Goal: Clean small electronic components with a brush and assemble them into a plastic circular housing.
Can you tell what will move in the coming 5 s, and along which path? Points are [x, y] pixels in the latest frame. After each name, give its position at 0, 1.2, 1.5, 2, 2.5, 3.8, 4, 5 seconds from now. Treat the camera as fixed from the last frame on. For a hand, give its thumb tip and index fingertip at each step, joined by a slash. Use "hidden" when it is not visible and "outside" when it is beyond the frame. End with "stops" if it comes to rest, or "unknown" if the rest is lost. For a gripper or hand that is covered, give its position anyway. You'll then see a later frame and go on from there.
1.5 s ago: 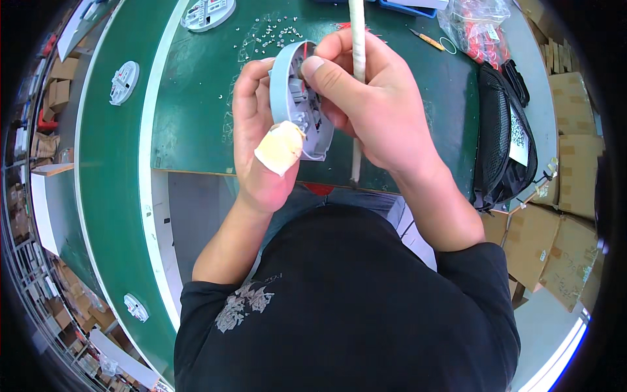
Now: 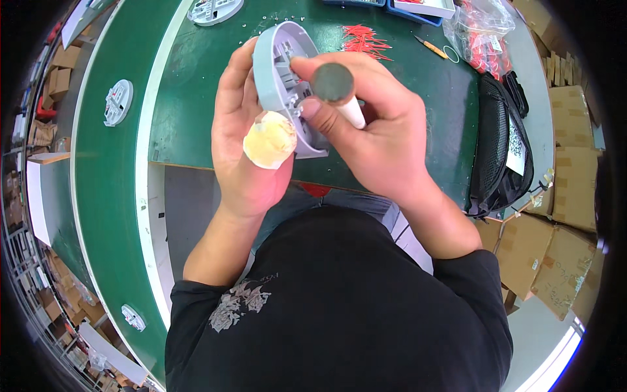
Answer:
white rod-shaped tool with metal ends: [349, 106] [375, 122] [379, 102] [386, 91] [360, 94] [352, 103] [343, 106] [347, 83]
round grey plastic housing: [289, 88] [302, 102] [306, 99] [304, 105] [300, 131] [300, 152] [295, 146] [268, 130]
short red wire: hidden [309, 86] [308, 95] [307, 110] [305, 124] [299, 129] [292, 121] [265, 127]
left hand: [282, 125]/[259, 40] [301, 135]/[269, 57] [300, 125]/[271, 55] [303, 133]/[280, 61] [266, 117]/[286, 79] [225, 140]/[295, 94] [217, 128]/[282, 91] [221, 121]/[239, 89]
right hand: [306, 98]/[307, 71] [316, 100]/[322, 81] [324, 101]/[325, 87] [325, 98]/[324, 89] [312, 122]/[309, 111] [325, 124]/[324, 105] [323, 125]/[321, 108] [329, 108]/[317, 93]

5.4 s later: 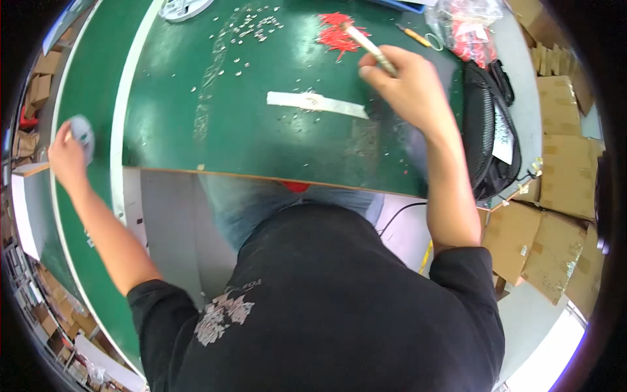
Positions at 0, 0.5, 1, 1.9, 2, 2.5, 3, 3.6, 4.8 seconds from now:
white rod-shaped tool with metal ends: [377, 54] [360, 22] [357, 20] [386, 13] [385, 13] [368, 30] [355, 20] [360, 50] outside
round grey plastic housing: [80, 140] [80, 181] stops
round grey plastic housing: [84, 200] [86, 212] [66, 222] [245, 64] [281, 64] [319, 52] [321, 47] [311, 50] [357, 47]
left hand: [70, 133]/[69, 126] [94, 211]/[78, 197] [75, 211]/[60, 209] [224, 73]/[205, 36] [266, 62]/[249, 29] [317, 61]/[310, 14] [318, 54]/[323, 14] [308, 30]/[300, 4] [363, 77]/[370, 62]
right hand: [371, 67]/[373, 61] [356, 37]/[358, 34] [353, 33]/[356, 33] [371, 23]/[374, 26] [368, 26]/[372, 27] [349, 50]/[346, 45] [352, 32]/[360, 19] [354, 51]/[343, 29] outside

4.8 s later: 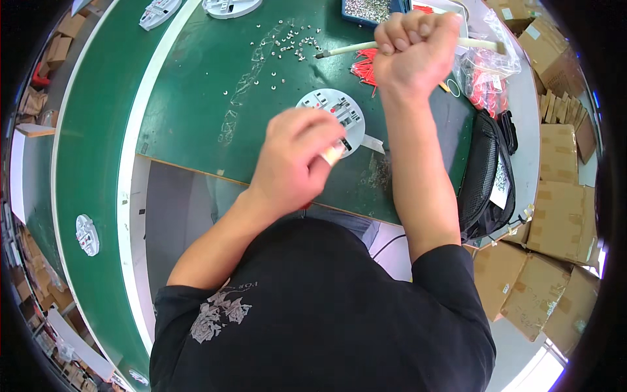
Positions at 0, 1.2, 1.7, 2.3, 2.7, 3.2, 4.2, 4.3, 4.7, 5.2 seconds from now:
white rod-shaped tool with metal ends: [411, 43] [413, 66] [380, 62] [373, 58] [404, 50] [419, 39] [407, 49] [405, 45] [394, 38] [405, 22]
round grey plastic housing: [331, 122] [311, 99] [302, 106] [330, 106] [362, 100] [354, 90] [355, 33] [349, 27] [340, 13] [358, 2]
short red wire: hidden [312, 85] hidden hidden hidden hidden hidden [353, 32] [335, 45] [351, 34]
left hand: [337, 155]/[343, 142] [331, 118]/[316, 61] [316, 140]/[311, 76] [347, 142]/[339, 82] [375, 135]/[370, 77] [363, 118]/[358, 70] [322, 32]/[339, 18] [321, 30]/[336, 17] [316, 15]/[324, 4] [344, 9]/outside
right hand: [451, 12]/[428, 33] [466, 17]/[455, 45] [457, 27]/[416, 40] [398, 49]/[370, 72] [417, 33]/[394, 56] [506, 28]/[463, 24] [366, 22]/[369, 24] [364, 23]/[368, 23] [353, 26]/[348, 17] [366, 17]/[364, 13]

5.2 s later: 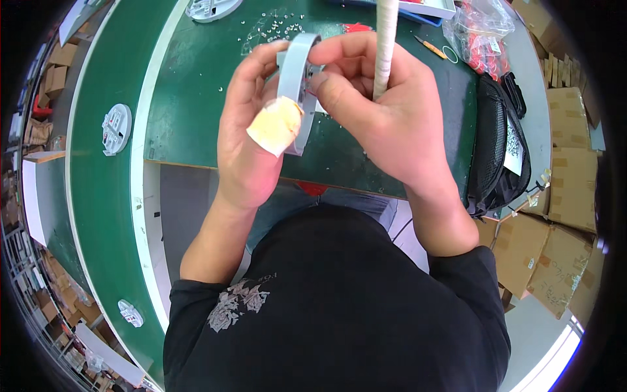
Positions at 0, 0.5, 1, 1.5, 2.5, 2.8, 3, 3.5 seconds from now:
white rod-shaped tool with metal ends: [382, 69] [370, 176] [394, 146] [373, 164] [391, 73] [375, 83] [378, 84] [372, 87]
round grey plastic housing: [299, 93] [340, 185] [328, 198] [292, 274] [102, 277] stops
round grey plastic housing: [116, 129] [116, 129] [116, 129] [116, 129] [109, 198] [102, 201] [74, 210] [129, 148]
left hand: [281, 102]/[276, 43] [304, 208]/[283, 110] [311, 162]/[316, 121] [300, 187]/[325, 190] [119, 210]/[99, 190] [110, 208]/[93, 194] [65, 227]/[63, 212] [120, 169]/[111, 142]
right hand: [321, 79]/[316, 69] [336, 166]/[339, 147] [347, 162]/[346, 151] [338, 171]/[347, 168] [385, 100]/[392, 101] [379, 102]/[382, 98] [383, 103]/[376, 95] [379, 104]/[382, 96]

